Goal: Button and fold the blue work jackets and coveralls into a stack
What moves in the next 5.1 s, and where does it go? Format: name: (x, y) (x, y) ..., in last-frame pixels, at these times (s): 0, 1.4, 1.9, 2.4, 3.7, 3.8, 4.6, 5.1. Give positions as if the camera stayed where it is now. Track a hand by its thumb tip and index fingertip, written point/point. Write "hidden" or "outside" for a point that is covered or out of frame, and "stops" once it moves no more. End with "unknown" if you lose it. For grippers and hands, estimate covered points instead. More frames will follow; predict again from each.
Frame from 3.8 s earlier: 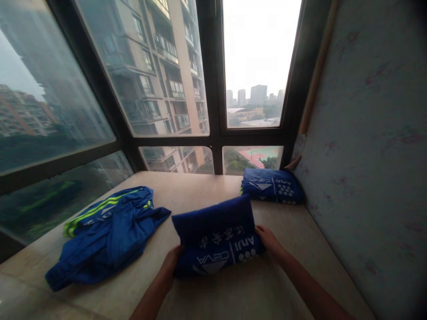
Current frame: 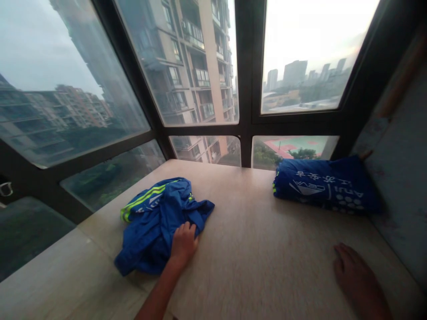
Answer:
blue work jacket with reflective stripes: (160, 224) (243, 259) (247, 265) (235, 271) (219, 279) (221, 279) (220, 289) (204, 267)
left hand: (199, 232)/(196, 229) (277, 289)/(270, 269) (231, 235)/(231, 221) unknown
right hand: (335, 261)/(333, 247) (323, 270)/(315, 264) (329, 271)/(317, 263) (339, 274)/(328, 270) unknown

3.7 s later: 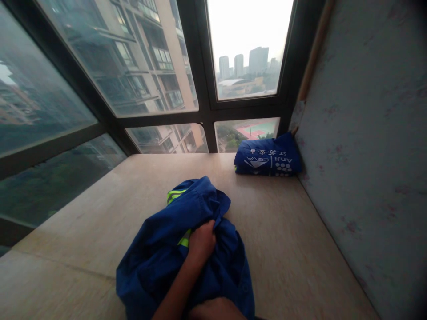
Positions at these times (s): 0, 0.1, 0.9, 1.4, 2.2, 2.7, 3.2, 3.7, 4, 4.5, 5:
blue work jacket with reflective stripes: (187, 249) (187, 249) (187, 256) (167, 242) (176, 254) (186, 239) (193, 229) (198, 222) stops
left hand: (210, 230)/(214, 228) (210, 231)/(214, 227) (212, 221)/(212, 219) (112, 227)/(111, 219) (118, 250)/(121, 244) unknown

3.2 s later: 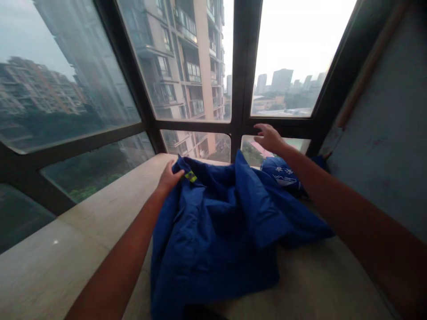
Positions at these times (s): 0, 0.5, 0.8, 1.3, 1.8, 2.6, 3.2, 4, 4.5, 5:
blue work jacket with reflective stripes: (218, 234) (220, 228) (219, 229) (222, 227) (223, 229) (228, 227) (218, 232) (222, 232) stops
right hand: (253, 138)/(253, 129) (258, 228)/(263, 219) (252, 243)/(244, 225) (287, 249)/(286, 237) (284, 241)/(286, 238) unknown

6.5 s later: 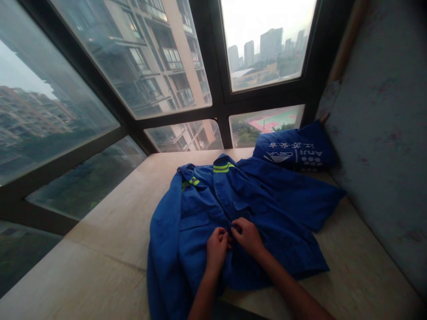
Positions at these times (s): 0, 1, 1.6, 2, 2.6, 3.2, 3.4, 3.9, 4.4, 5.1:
left hand: (229, 231)/(227, 234) (224, 234)/(227, 233) (222, 236)/(224, 234) (222, 235)/(224, 234) (224, 237)/(224, 234) (222, 237)/(221, 233) (222, 238)/(222, 233) (225, 233)/(223, 234) (221, 232)/(217, 232) (222, 234)/(217, 230)
right hand: (234, 229)/(231, 228) (231, 235)/(226, 232) (227, 233)/(222, 234) (228, 236)/(225, 234) (228, 236)/(223, 232) (228, 231)/(225, 233) (227, 231)/(225, 234) (228, 233)/(225, 235) (227, 234)/(224, 235) (224, 231)/(224, 234)

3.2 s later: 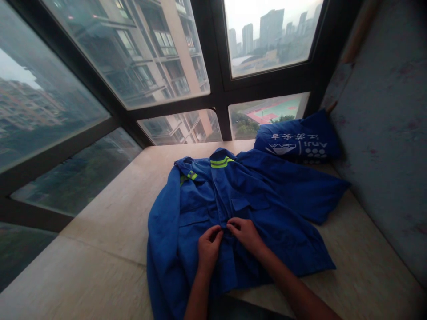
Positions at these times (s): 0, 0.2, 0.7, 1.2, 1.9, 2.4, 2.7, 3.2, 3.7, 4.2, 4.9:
left hand: (223, 232)/(222, 227) (223, 232)/(222, 227) (225, 228)/(223, 228) (222, 227)/(217, 226) (223, 228)/(218, 224) (223, 230)/(221, 225) (225, 231)/(224, 223) (225, 237)/(227, 225) (230, 243)/(224, 227) (216, 224)/(220, 219) (223, 209)/(221, 211)
right hand: (229, 225)/(226, 227) (227, 225)/(225, 228) (228, 227)/(225, 229) (228, 228)/(225, 229) (225, 225)/(224, 228) (225, 224)/(228, 230) (225, 223)/(228, 230) (228, 228)/(228, 234) (227, 226)/(224, 227) (224, 216)/(222, 211) (227, 211)/(222, 208)

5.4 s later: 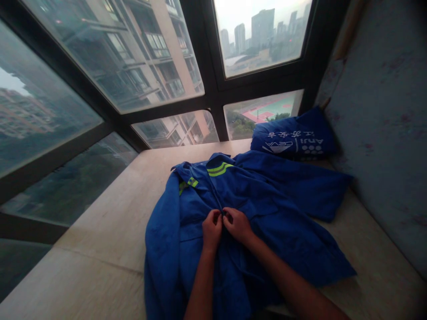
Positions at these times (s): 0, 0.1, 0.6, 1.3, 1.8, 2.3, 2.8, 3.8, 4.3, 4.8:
left hand: (222, 216)/(222, 214) (221, 214)/(222, 214) (219, 212)/(218, 213) (221, 215)/(219, 214) (222, 215)/(220, 214) (223, 216)/(220, 214) (223, 216)/(221, 214) (215, 216)/(216, 211) (208, 197)/(208, 197) (209, 198)/(210, 199)
right hand: (225, 217)/(221, 211) (225, 216)/(220, 212) (226, 216)/(221, 213) (223, 211)/(222, 213) (221, 209)/(226, 216) (220, 212)/(223, 217) (222, 209)/(226, 217) (224, 217)/(224, 218) (216, 201)/(213, 200) (214, 198)/(216, 195)

